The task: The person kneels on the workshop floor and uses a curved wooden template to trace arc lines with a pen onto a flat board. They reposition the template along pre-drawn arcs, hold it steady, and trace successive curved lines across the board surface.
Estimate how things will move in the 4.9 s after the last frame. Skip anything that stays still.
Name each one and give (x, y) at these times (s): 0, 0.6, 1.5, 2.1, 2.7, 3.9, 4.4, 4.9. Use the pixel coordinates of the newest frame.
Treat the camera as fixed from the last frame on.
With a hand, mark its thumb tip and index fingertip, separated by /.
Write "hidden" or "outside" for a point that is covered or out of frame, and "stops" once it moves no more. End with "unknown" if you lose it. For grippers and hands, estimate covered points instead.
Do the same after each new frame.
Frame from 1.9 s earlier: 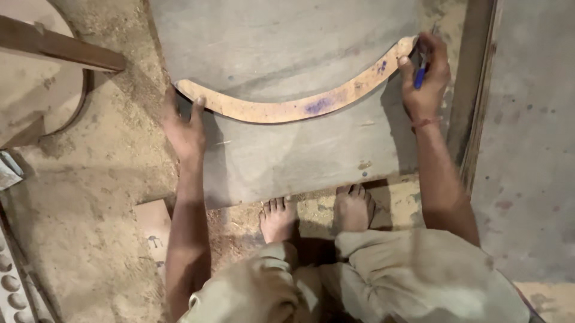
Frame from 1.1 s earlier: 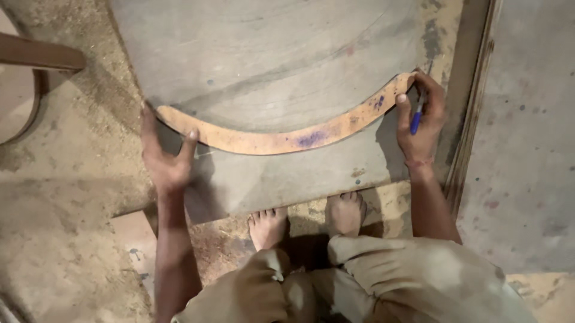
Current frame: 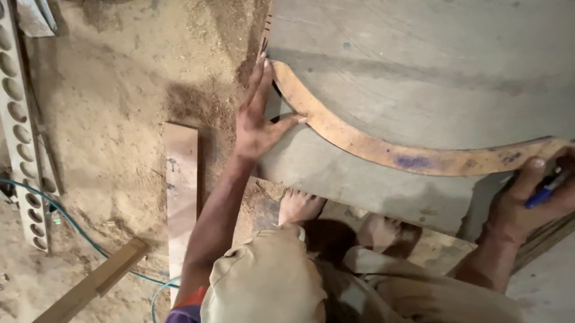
curved wooden template: (391, 155) (390, 155) (380, 156) (388, 153) (389, 153) (385, 154) (377, 155) (374, 155)
pen with blue cap: (547, 188) (547, 192) (537, 195) (537, 187) (539, 190) (344, 87) (486, 146) outside
left hand: (304, 118)/(264, 61) (305, 116)/(266, 58) (295, 114)/(262, 64) (302, 104)/(266, 56) (381, 202)/(393, 157) (368, 192)/(392, 155) (372, 198)/(390, 161) (366, 197)/(381, 162)
right hand: (534, 157)/(561, 147) (532, 162)/(562, 153) (520, 164)/(562, 155) (517, 156)/(558, 150) (520, 156)/(558, 152) (321, 89)/(317, 85) (460, 156)/(455, 153) outside

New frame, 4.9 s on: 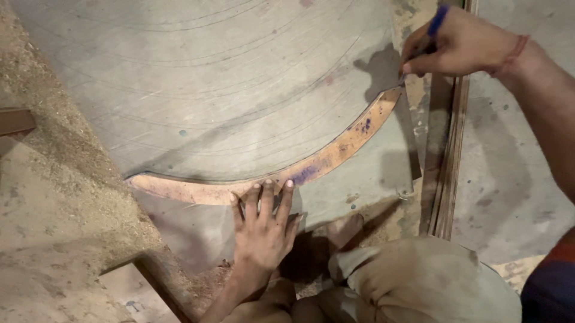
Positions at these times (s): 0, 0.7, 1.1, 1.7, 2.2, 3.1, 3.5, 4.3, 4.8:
curved wooden template: (279, 179) (277, 179) (283, 169) (302, 159) (294, 172) (283, 177) (281, 176) (276, 178) (286, 206)
pen with blue cap: (426, 40) (438, 107) (369, 170) (232, 224) (285, 205) (391, 166) (451, 88) (410, 123) (415, 156)
left hand: (299, 216)/(288, 182) (285, 210)/(284, 178) (278, 177)/(266, 171) (265, 180)/(268, 168) (268, 192)/(253, 179) (299, 183)/(259, 178) (288, 189)/(272, 166) (178, 183)/(121, 165) (200, 213)/(143, 199)
right hand: (406, 72)/(403, 63) (401, 100)/(396, 93) (350, 159)/(349, 142) (225, 217)/(210, 209) (156, 214)/(151, 206) (366, 160)/(362, 154) (418, 88)/(413, 82) (390, 106)/(403, 83) (396, 136)/(405, 117)

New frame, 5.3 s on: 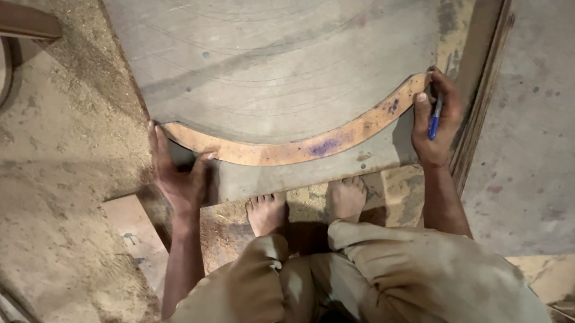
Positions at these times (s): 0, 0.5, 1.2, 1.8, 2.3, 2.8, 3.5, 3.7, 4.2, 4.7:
curved wooden template: (299, 152) (301, 148) (303, 147) (299, 152) (298, 151) (297, 150) (295, 152) (299, 150) (305, 146) (309, 144)
left hand: (211, 153)/(158, 126) (218, 148)/(158, 121) (218, 148)/(157, 118) (213, 148)/(157, 124) (212, 148)/(156, 125) (211, 149)/(161, 124) (211, 149)/(160, 125) (214, 148)/(166, 124) (219, 141)/(167, 120) (219, 141)/(167, 117)
right hand: (421, 93)/(433, 72) (414, 91)/(428, 76) (418, 92)/(434, 75) (412, 100)/(434, 79) (407, 101)/(431, 77) (406, 103)/(438, 77) (403, 103)/(431, 77) (401, 106)/(431, 81) (402, 103)/(431, 79) (402, 100)/(431, 78)

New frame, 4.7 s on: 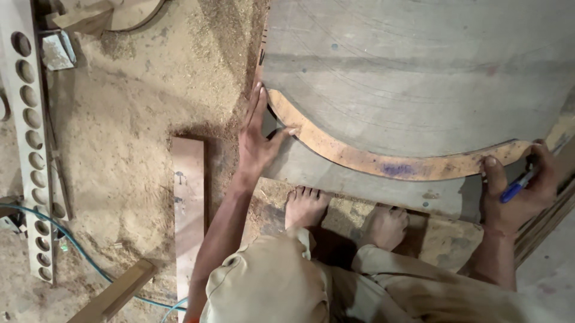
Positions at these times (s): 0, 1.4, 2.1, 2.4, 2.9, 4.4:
curved wooden template: (377, 165) (374, 166) (378, 165) (379, 168) (375, 167) (366, 168)
pen with blue cap: (519, 184) (519, 188) (299, 70) (305, 82) (394, 151) (535, 216)
left hand: (296, 129)/(261, 90) (359, 206)/(375, 167) (362, 192)/(384, 165) (363, 195)/(384, 168) (361, 210)/(378, 171) (344, 186)/(372, 167)
right hand: (489, 160)/(531, 151) (496, 165)/(538, 153) (285, 83)/(283, 80) (286, 90)/(288, 88) (379, 158)/(376, 152) (497, 193)/(500, 186)

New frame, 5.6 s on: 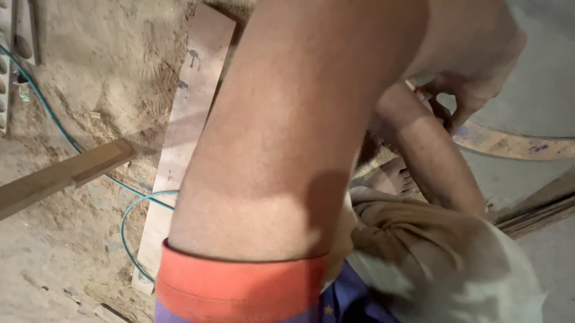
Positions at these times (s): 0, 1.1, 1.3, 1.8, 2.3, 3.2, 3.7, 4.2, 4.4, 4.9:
curved wooden template: (449, 128) (431, 121) (432, 121) (417, 113) (410, 132) (399, 140) stops
pen with blue cap: hidden outside outside (567, 187) (537, 201) (522, 207) (527, 207) (520, 213) stops
left hand: (462, 115)/(450, 97) (431, 118)/(429, 128) (429, 94)/(429, 133) (403, 72)/(456, 73) (343, 81)/(346, 8) (331, 91)/(324, 21) (336, 87)/(324, 17) (335, 92)/(322, 17) (333, 90)/(321, 18) (337, 87)/(324, 13)
right hand: (353, 64)/(355, 45) (574, 176)/outside outside outside (550, 172)/outside (537, 182)/(561, 176) (537, 179)/(561, 176) (532, 184)/(553, 183) (530, 185)/(550, 184) (525, 180)/(554, 183)

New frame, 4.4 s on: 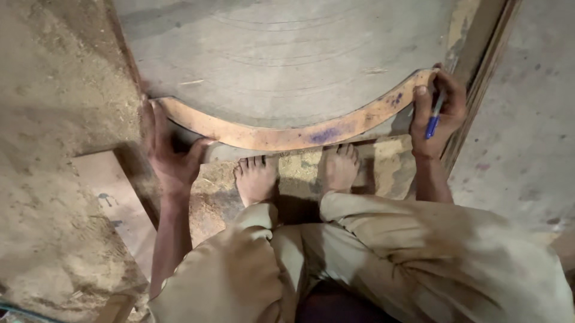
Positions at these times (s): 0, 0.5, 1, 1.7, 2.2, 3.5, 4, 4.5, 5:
curved wooden template: (296, 138) (297, 137) (298, 137) (301, 137) (302, 133) (293, 139) (295, 139) (295, 138) (314, 136)
pen with blue cap: (435, 116) (435, 112) (436, 112) (372, 91) (174, 69) (438, 55) (465, 38) (481, 120) (310, 189)
left hand: (215, 142)/(156, 102) (211, 141)/(153, 99) (295, 178)/(296, 146) (293, 176)/(301, 143) (294, 173)/(292, 141) (300, 183)/(302, 144) (300, 184)/(304, 146) (282, 170)/(295, 143) (288, 135)/(284, 133)
right hand: (423, 88)/(437, 74) (417, 87)/(438, 72) (417, 89)/(440, 74) (332, 78)/(327, 61) (157, 88)/(158, 86) (414, 81)/(406, 76) (436, 66)/(434, 58) (429, 116)/(430, 114) (283, 176)/(274, 171)

